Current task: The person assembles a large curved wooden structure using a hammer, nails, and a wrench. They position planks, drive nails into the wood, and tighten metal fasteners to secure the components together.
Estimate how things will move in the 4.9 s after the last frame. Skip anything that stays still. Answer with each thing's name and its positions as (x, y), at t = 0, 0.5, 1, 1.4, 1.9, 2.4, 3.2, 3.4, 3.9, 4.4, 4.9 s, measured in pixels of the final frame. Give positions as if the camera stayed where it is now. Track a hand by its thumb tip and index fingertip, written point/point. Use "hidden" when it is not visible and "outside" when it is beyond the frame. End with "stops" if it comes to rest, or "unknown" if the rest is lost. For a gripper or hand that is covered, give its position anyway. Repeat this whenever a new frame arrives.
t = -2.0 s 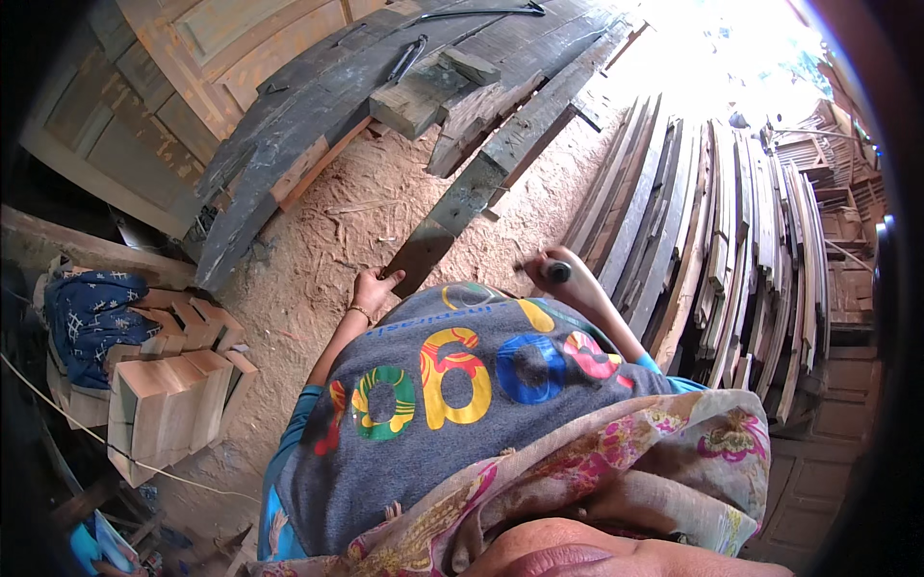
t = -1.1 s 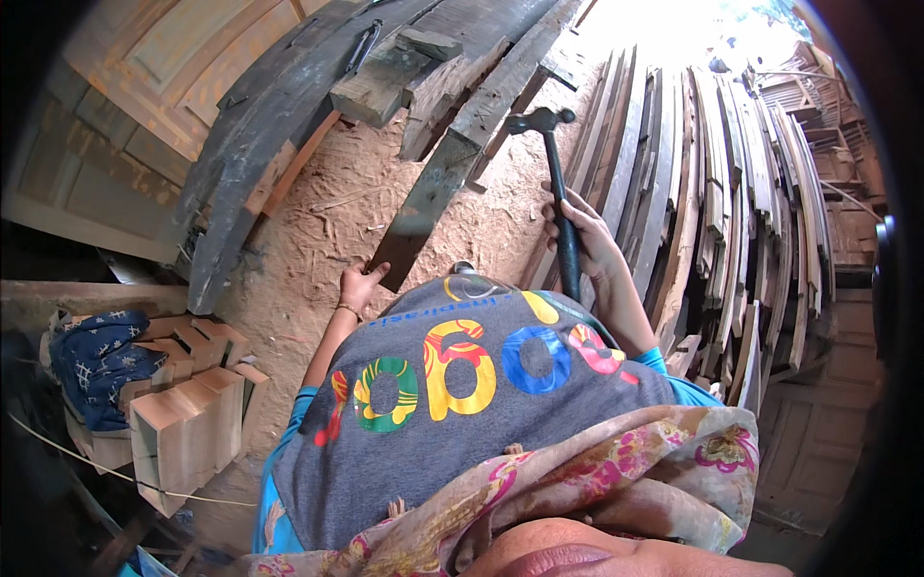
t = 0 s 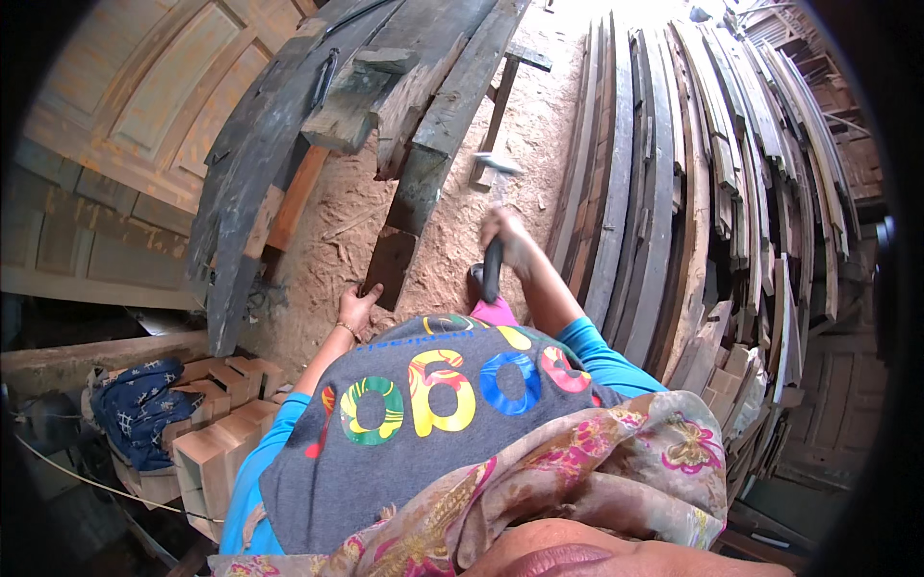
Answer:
hammer with black handle: (495, 216) (466, 233) (535, 190) (459, 63) (406, 37) stops
black metal pincers: (325, 79) (325, 79) (325, 79) (325, 79) (325, 79) (292, 97) (435, 211) (430, 246) (428, 278) (448, 253) (498, 204)
long notched wooden beam: (462, 94) (449, 86) (453, 68) (455, 70) (474, 19) (469, 33) (429, 85) (429, 85) (429, 85) (426, 77) (432, 99)
left hand: (380, 285)/(374, 288) (368, 287)/(363, 291) (378, 281)/(371, 289) (372, 304)/(364, 306) (375, 326)/(366, 332) (378, 333)/(367, 339) (326, 283)/(328, 293) (342, 266)/(343, 271) (379, 297)/(390, 283) (412, 253)/(421, 237) (394, 267)/(406, 258)
right hand: (490, 206)/(492, 218) (465, 238)/(472, 250) (524, 185)/(531, 190) (458, 67)/(455, 63) (331, 74)/(317, 74) (308, 109)/(293, 103) (432, 214)/(433, 209) (431, 241)/(431, 235) (446, 245)/(445, 252) (492, 222)/(489, 214) (550, 202)/(575, 214)

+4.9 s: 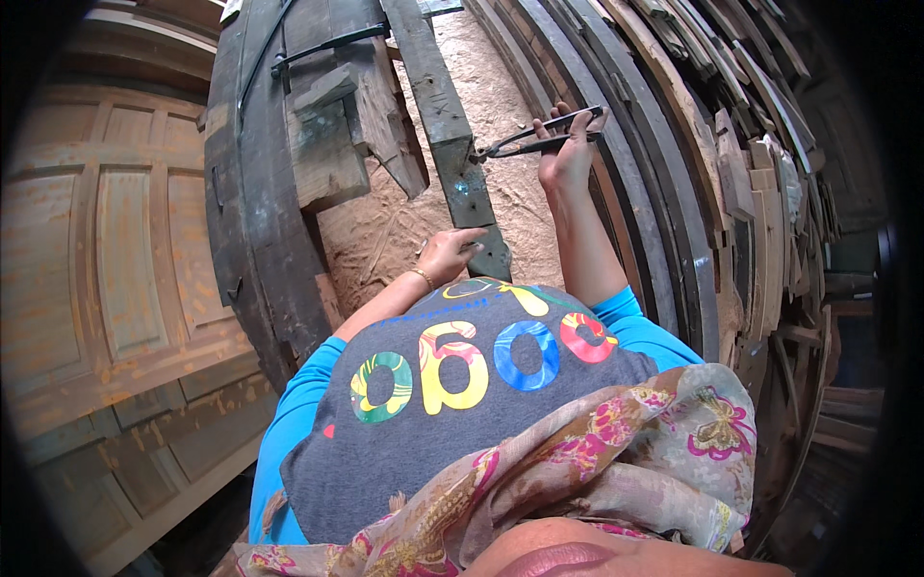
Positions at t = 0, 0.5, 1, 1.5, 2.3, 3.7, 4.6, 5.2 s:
black metal pincers: (534, 138) (525, 127) (522, 122) (498, 166) (470, 135) (296, 137) stops
long notched wooden beam: (427, 79) (418, 73) (408, 39) (415, 57) (385, 53) (416, 34) (416, 12) (400, 2)
left hand: (480, 249)/(482, 234) (482, 245)/(485, 232) (464, 91)/(464, 79) (466, 93)/(466, 87) (376, 151)/(380, 152) (457, 217)/(440, 217) (437, 221)/(431, 234) (461, 223)/(454, 239)
right hand: (586, 112)/(602, 110) (581, 92)/(582, 92) (561, 81)/(556, 88) (486, 157)/(503, 137) (494, 63)/(474, 83) (603, 264)/(601, 245) (637, 219)/(633, 205) (467, 48)/(459, 47)

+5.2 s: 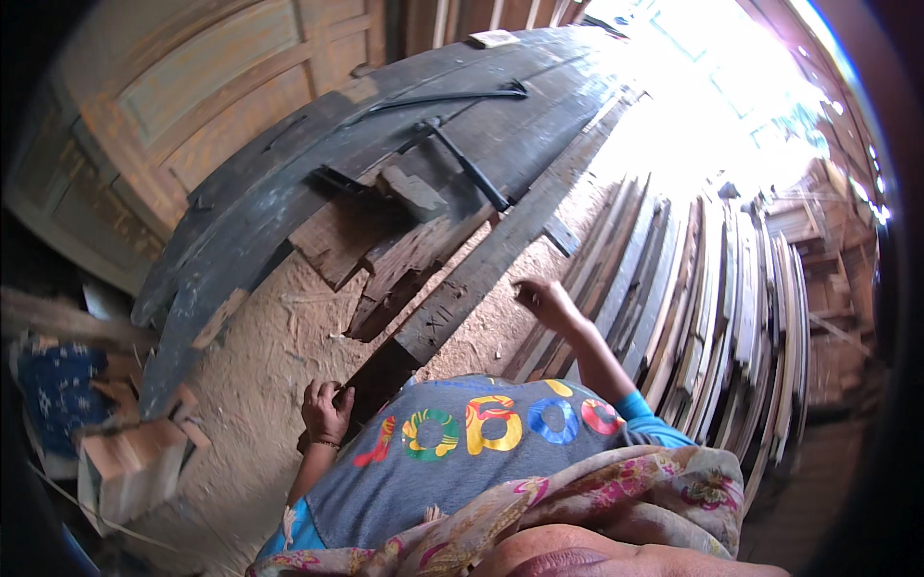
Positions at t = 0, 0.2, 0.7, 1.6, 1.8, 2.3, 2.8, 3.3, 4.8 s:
long metal crowbar: (440, 98) (440, 98) (420, 103) (549, 91) (516, 144) (492, 457) (477, 417) (505, 435) (495, 188)
long notched wooden beam: (534, 209) (553, 183) (517, 213) (517, 213) (517, 213) (517, 213) (517, 213) (441, 237) (510, 197)
left hand: (352, 388)/(337, 388) (350, 387)/(332, 387) (425, 480)/(426, 477) (432, 418)/(447, 417) (418, 442)/(436, 443) (418, 477)/(436, 475) (402, 463)/(403, 458) (293, 403)/(290, 404) (303, 401)/(295, 397)
right hand: (517, 298)/(515, 289) (478, 188)/(476, 178) (416, 110)/(408, 94) outside (669, 27)/(590, 20) outside/(300, 550) (486, 501)/(394, 459) (518, 511)/(479, 474) (614, 91)/(604, 112)

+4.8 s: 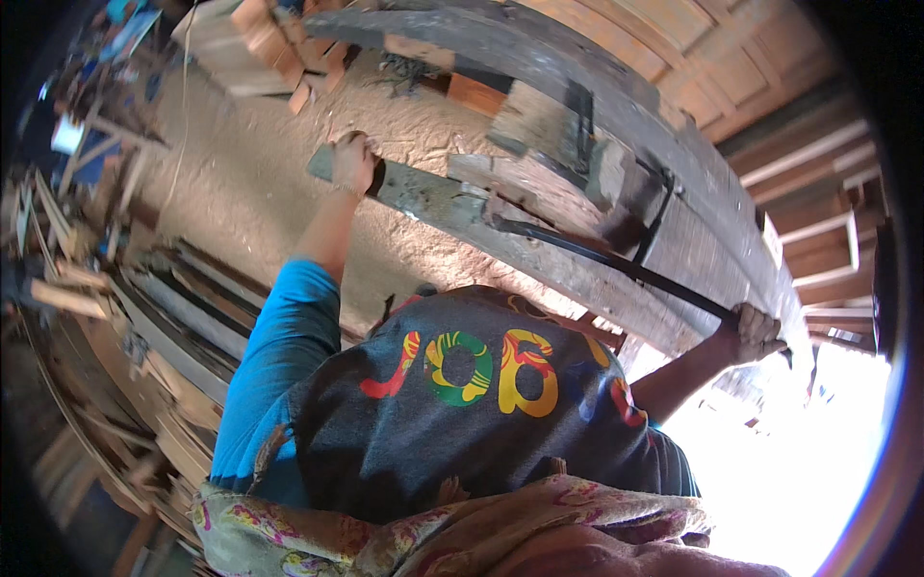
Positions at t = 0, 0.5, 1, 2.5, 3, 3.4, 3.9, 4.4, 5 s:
long metal crowbar: (642, 274) (631, 314) (805, 242) (739, 264) stops
long notched wooden beam: (635, 310) (730, 365) stops
left hand: (370, 145)/(372, 138) (472, 174)/(476, 171) (469, 201)/(467, 216) (573, 323)/(597, 299) (640, 357)/(663, 344) (693, 354)/(710, 316) (746, 365)/(760, 318) (778, 405)/(792, 372) (769, 387)/(781, 367)
right hand: (787, 343)/(764, 341) (765, 402)/(744, 393) (817, 247)/(820, 245) (598, 417)/(592, 409) (621, 434)/(616, 429) (674, 466)/(671, 464) (690, 472)/(688, 468) (688, 468)/(687, 467) (684, 458)/(684, 457)

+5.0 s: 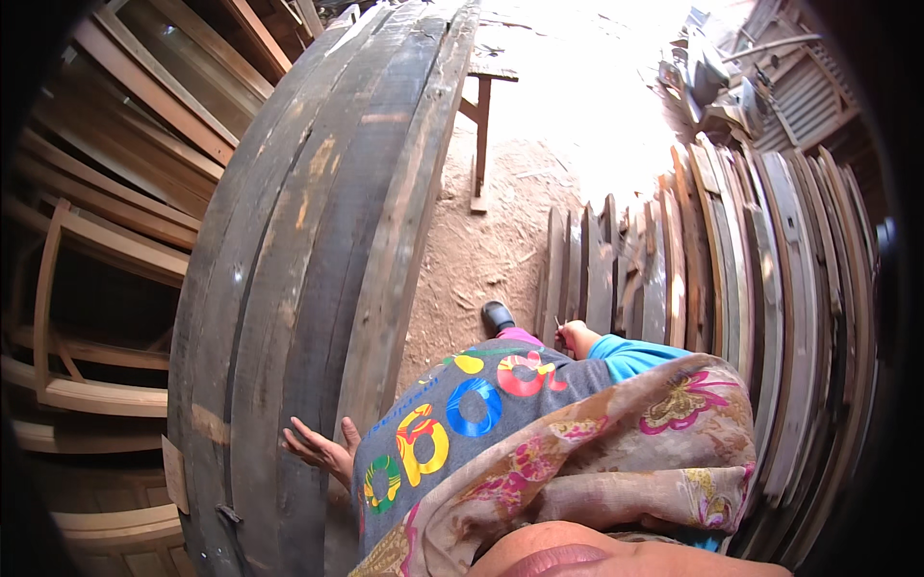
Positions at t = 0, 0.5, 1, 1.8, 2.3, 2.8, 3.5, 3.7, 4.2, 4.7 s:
long notched wooden beam: (387, 281) (387, 281) (387, 281) (361, 411) (372, 383) (431, 406) (436, 307) (429, 307) (424, 306) (425, 317)
left hand: (341, 417)/(291, 419) (334, 354)/(283, 364) (350, 557)/(352, 567) (378, 544)/(348, 518) (368, 535)/(355, 518) (400, 535)/(380, 514) (398, 567)/(392, 546) (403, 570)/(398, 549) (408, 567)/(406, 545) (404, 559)/(407, 537)
right hand: (558, 323)/(555, 328) (452, 179)/(451, 184) (479, 237)/(479, 255) (458, 188)/(449, 209) (483, 182)/(467, 204) (497, 184)/(477, 208) (471, 179)/(448, 208) (465, 148)/(481, 187) (469, 159)/(453, 176) (458, 154)/(451, 174)

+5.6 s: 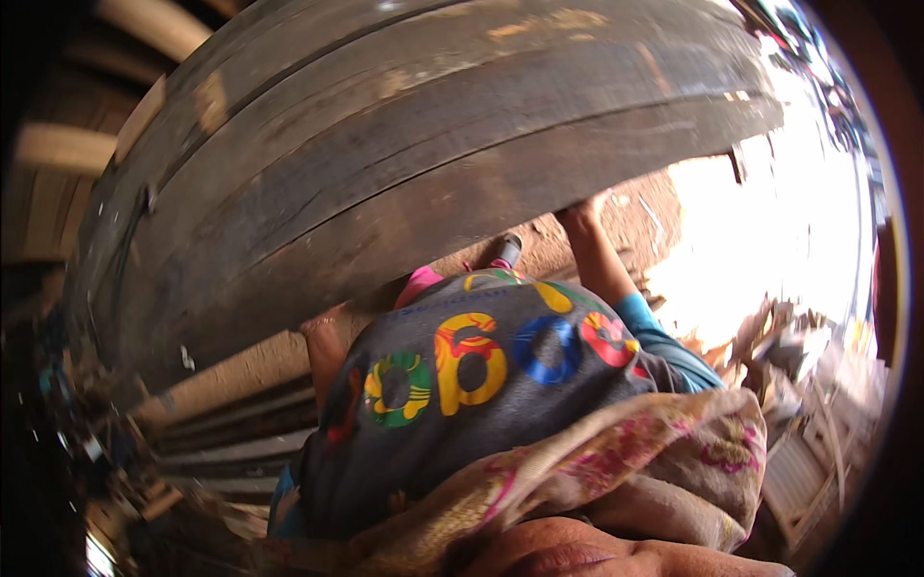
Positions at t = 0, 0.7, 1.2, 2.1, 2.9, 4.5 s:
long notched wooden beam: (440, 216) (344, 213) stops
left hand: (280, 275)/(309, 272) (245, 343)/(269, 342) (193, 373)/(208, 370) (117, 386)/(116, 397) (70, 387)/(71, 397) (47, 242)/(45, 232)
right hand: (610, 171)/(583, 152) (524, 247)/(533, 251) (319, 246)/(334, 224) (204, 258)/(192, 218) (107, 335)/(91, 310) (128, 383)/(111, 346)

